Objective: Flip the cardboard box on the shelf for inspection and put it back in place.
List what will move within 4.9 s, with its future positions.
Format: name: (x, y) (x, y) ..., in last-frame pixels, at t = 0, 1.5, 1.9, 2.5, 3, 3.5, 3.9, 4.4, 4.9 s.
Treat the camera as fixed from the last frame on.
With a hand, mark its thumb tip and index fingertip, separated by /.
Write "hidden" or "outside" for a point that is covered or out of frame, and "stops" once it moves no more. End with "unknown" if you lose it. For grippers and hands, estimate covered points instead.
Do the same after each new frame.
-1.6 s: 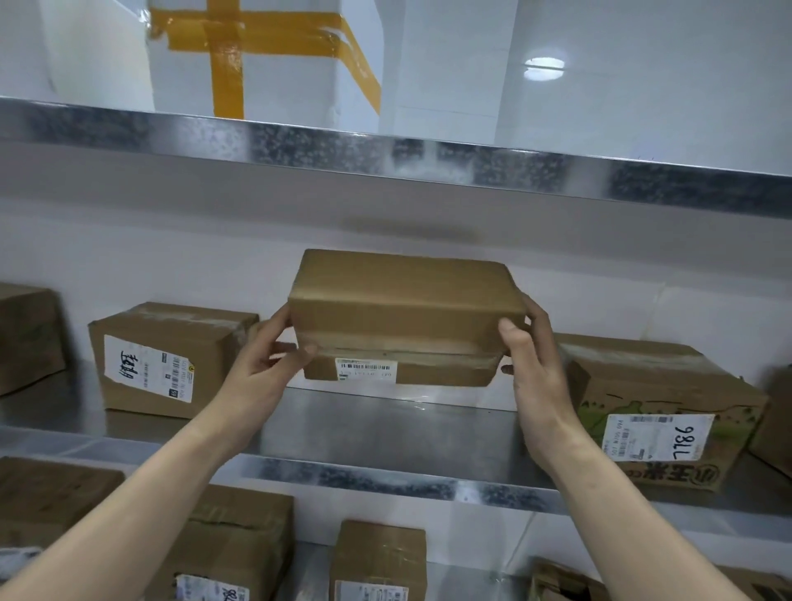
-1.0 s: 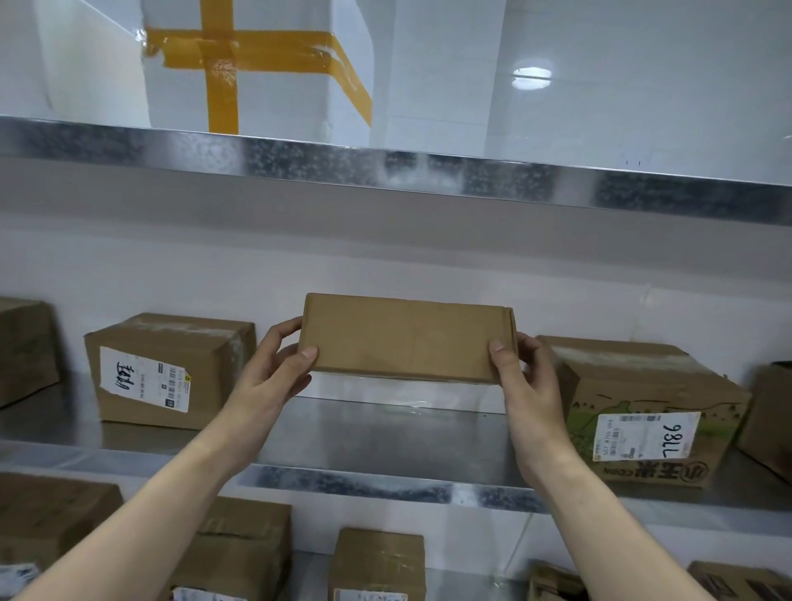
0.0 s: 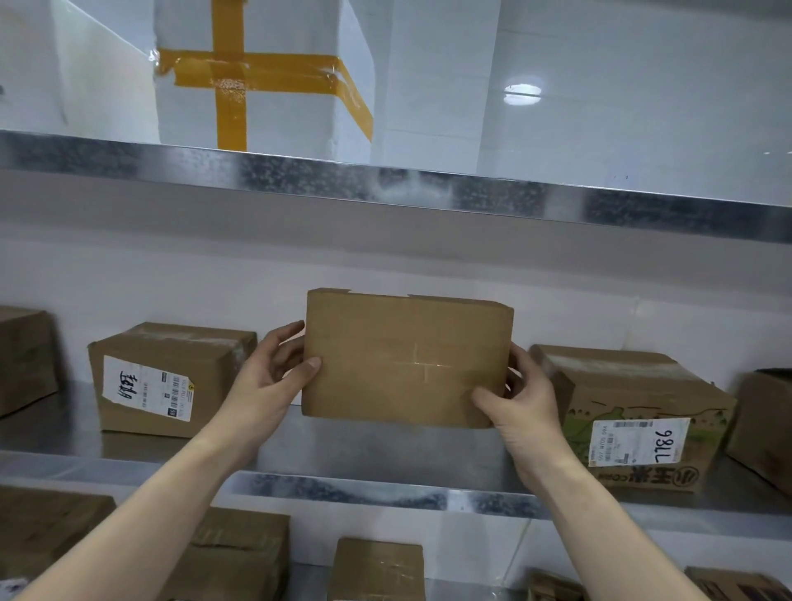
plain brown cardboard box with white label: (407, 357) (396, 343) (396, 343) (384, 323) (402, 334) (406, 356) (386, 379) (380, 354) (405, 336)
left hand: (313, 361)/(312, 333) (312, 341)/(307, 339) (307, 334)/(303, 344) (290, 335)/(316, 323) (336, 363)/(331, 290) (333, 361)/(338, 304) (324, 376)/(324, 355) (330, 399)/(328, 354) (349, 387)/(314, 320)
right hand: (472, 396)/(482, 347) (476, 345)/(493, 333) (476, 345)/(490, 334) (479, 333)/(484, 333) (454, 360)/(428, 357) (456, 366)/(430, 364) (451, 360)/(446, 354) (432, 424)/(462, 395) (425, 413)/(458, 350)

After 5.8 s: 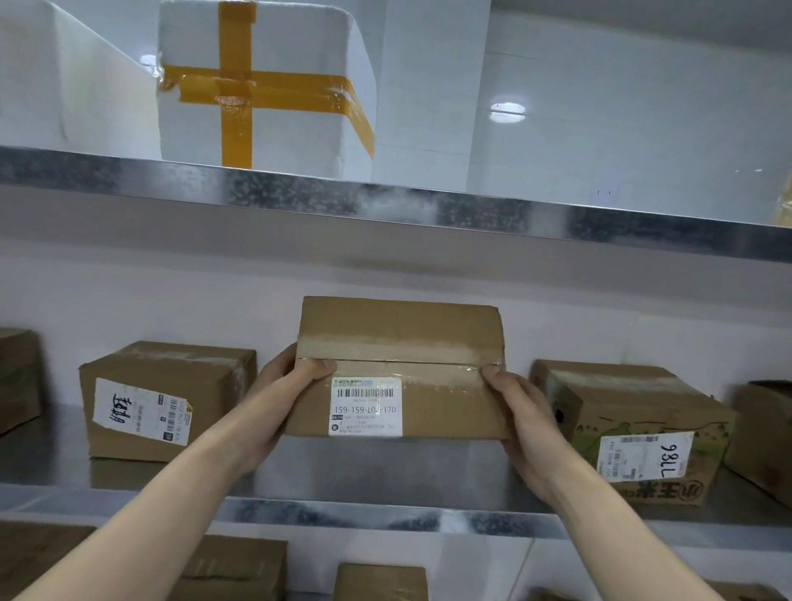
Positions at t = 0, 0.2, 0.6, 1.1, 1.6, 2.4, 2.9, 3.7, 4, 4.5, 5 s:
plain brown cardboard box with white label: (400, 368) (402, 371) (392, 376) (391, 387) (405, 370) (395, 370) (403, 382) (408, 382) (419, 401) (424, 409) (422, 410)
left hand: (336, 364)/(340, 353) (334, 370)/(339, 356) (334, 377)/(330, 360) (302, 335)/(339, 361) (331, 382)/(323, 328) (317, 362)/(326, 360) (358, 385)/(339, 355) (361, 373)/(327, 331) (345, 372)/(343, 340) (357, 410)/(338, 348) (347, 413)/(327, 349)
right hand: (479, 371)/(476, 375) (483, 373)/(477, 368) (470, 371)/(470, 362) (464, 385)/(470, 347) (469, 385)/(469, 369) (442, 419)/(464, 369) (473, 373)/(480, 365) (471, 393)/(484, 357) (484, 394)/(490, 363) (484, 408)/(490, 384) (482, 404)/(487, 388)

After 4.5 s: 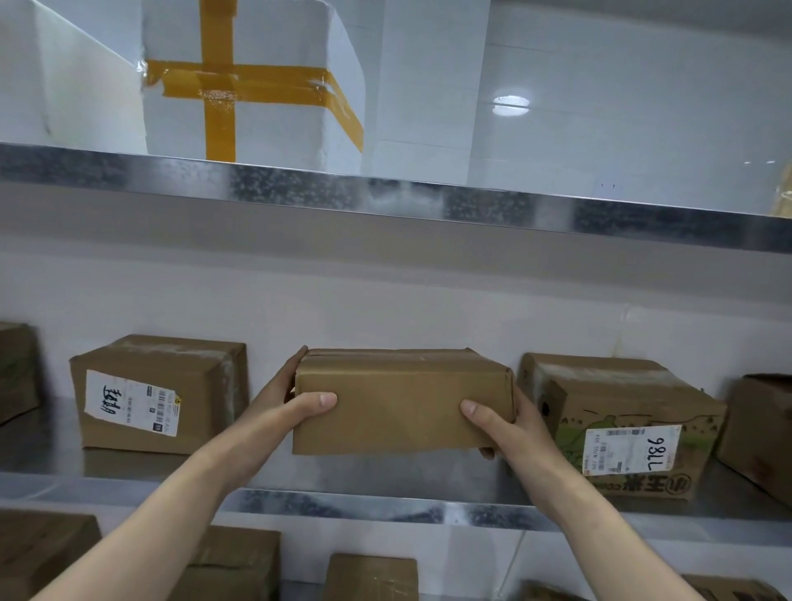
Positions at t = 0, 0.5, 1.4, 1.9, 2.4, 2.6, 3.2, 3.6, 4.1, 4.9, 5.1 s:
plain brown cardboard box with white label: (402, 400) (401, 401) (380, 410) (380, 413) (380, 388) (376, 378) (377, 422) (379, 426) (390, 427) (372, 377) (375, 392)
left hand: (330, 400)/(321, 340) (320, 403)/(310, 342) (352, 403)/(345, 358) (353, 412)/(344, 354) (320, 385)/(328, 337) (312, 375)/(332, 347) (335, 416)/(339, 351) (341, 425)/(346, 380) (314, 378)/(342, 372) (300, 384)/(299, 355) (293, 383)/(298, 389)
right hand: (462, 400)/(471, 376) (462, 396)/(469, 381) (410, 410)/(405, 400) (400, 411)/(407, 400) (416, 438)/(414, 380) (409, 449)/(426, 366) (408, 412)/(416, 356) (397, 424)/(421, 358) (414, 378)/(425, 354) (460, 359)/(455, 338) (463, 364)/(450, 353)

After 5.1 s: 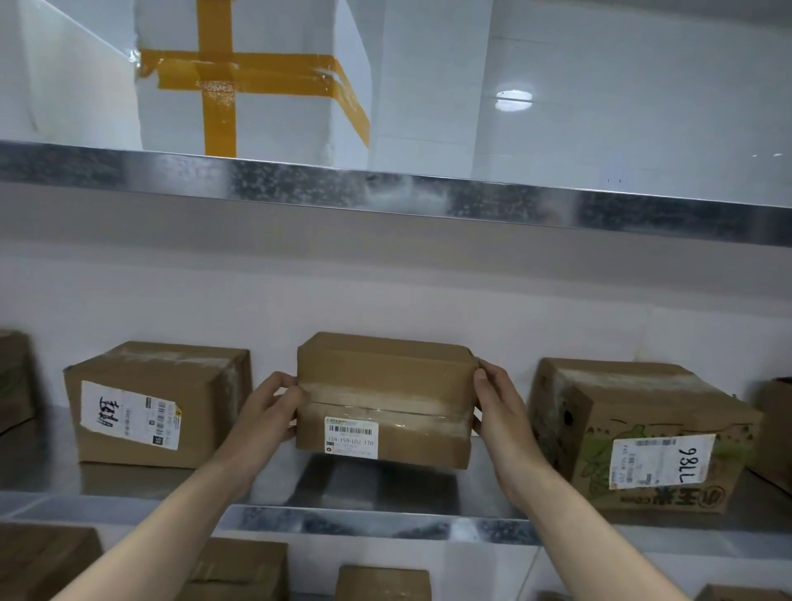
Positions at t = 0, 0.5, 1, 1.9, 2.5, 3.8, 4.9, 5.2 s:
plain brown cardboard box with white label: (386, 400) (384, 418) stops
cardboard box with green corn print: (646, 435) (646, 435) (646, 435) (670, 436) (703, 423) (787, 427) (746, 424) (768, 431)
left hand: (300, 393)/(306, 400) (311, 416)/(314, 411) (332, 327)/(339, 300) (581, 391)/(567, 388) (632, 398)/(614, 378) (686, 389)/(639, 383) (661, 415)/(630, 370) (637, 374)/(641, 370)
right hand: (481, 372)/(466, 359) (470, 391)/(462, 380) (514, 334)/(502, 316) (757, 397)/(732, 379) (779, 396)/(734, 398) outside outside outside

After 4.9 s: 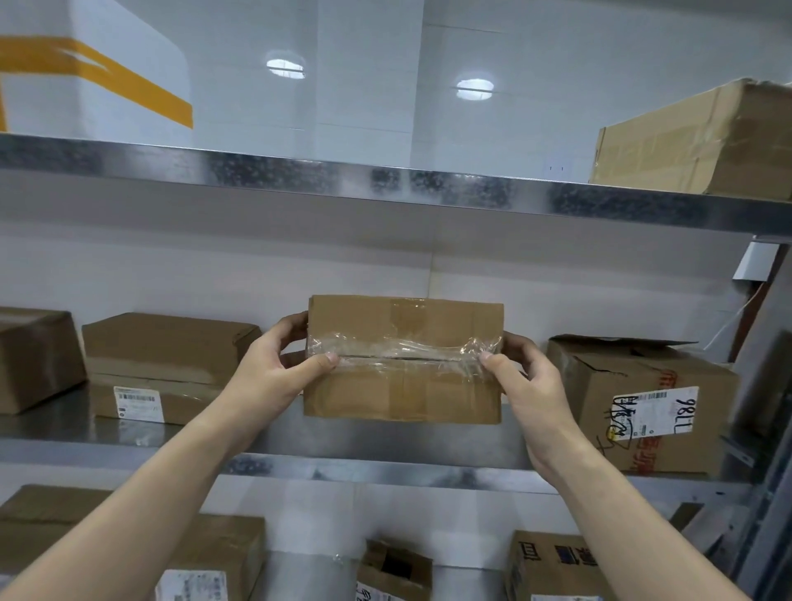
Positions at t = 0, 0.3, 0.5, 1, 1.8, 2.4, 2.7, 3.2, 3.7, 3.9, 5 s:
cardboard box with green corn print: (403, 359) (406, 362) (404, 353) (398, 356) (397, 356) (399, 336) (399, 335) (385, 327) (416, 366) (413, 365) (385, 347)
left hand: (333, 352)/(326, 316) (313, 317)/(331, 316) (319, 318)/(330, 317) (330, 353)/(324, 325) (301, 307)/(318, 322) (329, 336)/(324, 319) (315, 329)/(324, 317) (297, 328)/(334, 332) (343, 355)/(353, 321) (338, 356)/(352, 322) (297, 345)/(321, 334)
right hand: (484, 354)/(485, 338) (508, 325)/(487, 333) (488, 343)/(485, 332) (476, 365)/(485, 361) (486, 322)/(467, 329) (475, 364)/(477, 350) (461, 355)/(478, 342) (474, 353)/(486, 325) (467, 358)/(447, 368) (463, 355)/(444, 364) (426, 419)/(458, 316)

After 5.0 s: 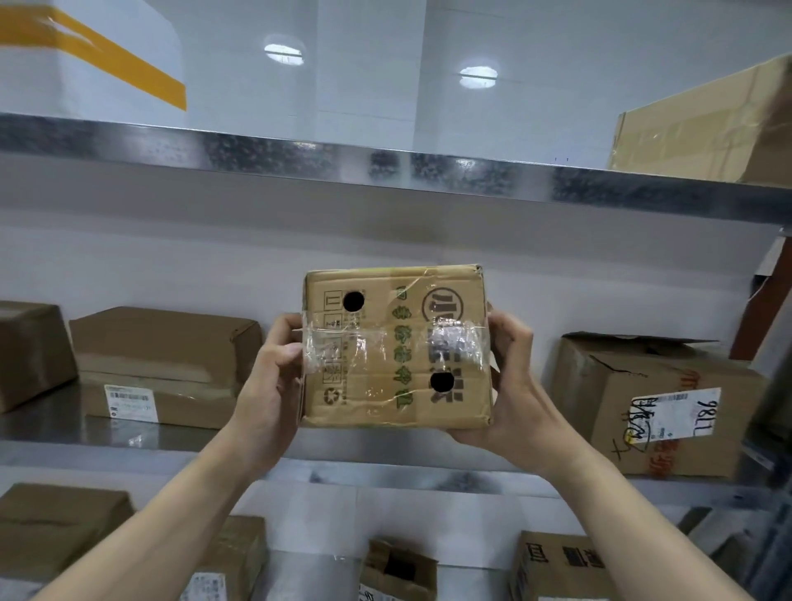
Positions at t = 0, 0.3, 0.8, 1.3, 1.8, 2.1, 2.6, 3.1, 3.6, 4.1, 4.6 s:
cardboard box with green corn print: (396, 347) (402, 355) (411, 335) (421, 342) (425, 383) (421, 383) (402, 389) (404, 386) (404, 366) (391, 343) (417, 356)
left hand: (299, 345)/(325, 332) (309, 349)/(332, 329) (316, 335)/(341, 309) (363, 370)/(347, 320) (348, 371)/(358, 342) (352, 371)/(352, 342) (312, 339)/(349, 367) (335, 379)/(342, 357) (338, 363)/(346, 343) (320, 323)/(343, 343) (358, 374)/(334, 343)
right hand: (438, 423)/(475, 314) (436, 428)/(494, 291) (435, 435)/(479, 309) (506, 374)/(497, 353) (512, 387)/(510, 339) (504, 386)/(501, 345) (505, 430)/(486, 348) (525, 334)/(456, 353) (464, 376)/(462, 352) (446, 422)/(462, 343) (481, 334)/(480, 325)

